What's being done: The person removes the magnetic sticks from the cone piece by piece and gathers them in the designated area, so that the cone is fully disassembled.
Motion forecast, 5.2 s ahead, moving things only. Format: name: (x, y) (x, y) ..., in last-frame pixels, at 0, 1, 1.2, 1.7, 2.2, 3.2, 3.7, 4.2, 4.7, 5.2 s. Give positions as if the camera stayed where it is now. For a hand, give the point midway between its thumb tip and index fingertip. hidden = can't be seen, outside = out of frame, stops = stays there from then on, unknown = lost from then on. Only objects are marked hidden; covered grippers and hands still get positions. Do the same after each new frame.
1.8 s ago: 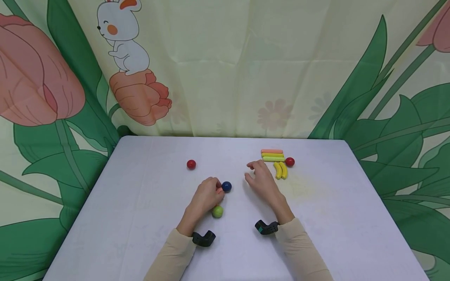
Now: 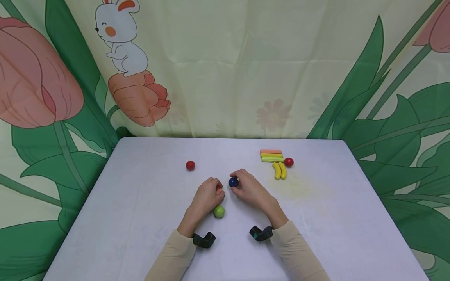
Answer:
dark blue ball: (233, 182) (263, 168) (270, 166) (283, 165) (292, 166) (292, 169) stops
right hand: (233, 183) (264, 168) (272, 166) (285, 164) (294, 166) (294, 169) (295, 168) (296, 167) (298, 164) (285, 163)

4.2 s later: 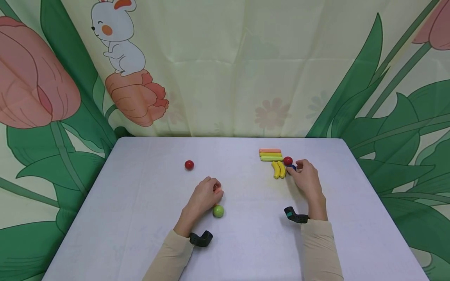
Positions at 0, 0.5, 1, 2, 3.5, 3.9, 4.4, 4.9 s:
light green ball: (218, 211) (218, 211) (215, 210) hidden hidden (222, 191) (223, 189) (221, 187)
pink magnetic stick: (218, 189) (218, 191) (220, 191) (224, 190) (229, 188) stops
right hand: (296, 166) (297, 163) (285, 162) (254, 170) (231, 188) (237, 187) (236, 190) (234, 189)

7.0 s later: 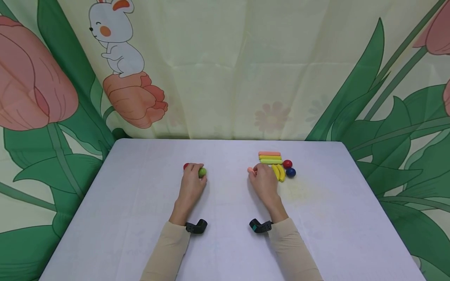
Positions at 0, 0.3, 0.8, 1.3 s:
pink magnetic stick: (252, 170) (259, 168) (270, 167) hidden
right hand: (254, 173) (262, 171) (270, 170) unknown

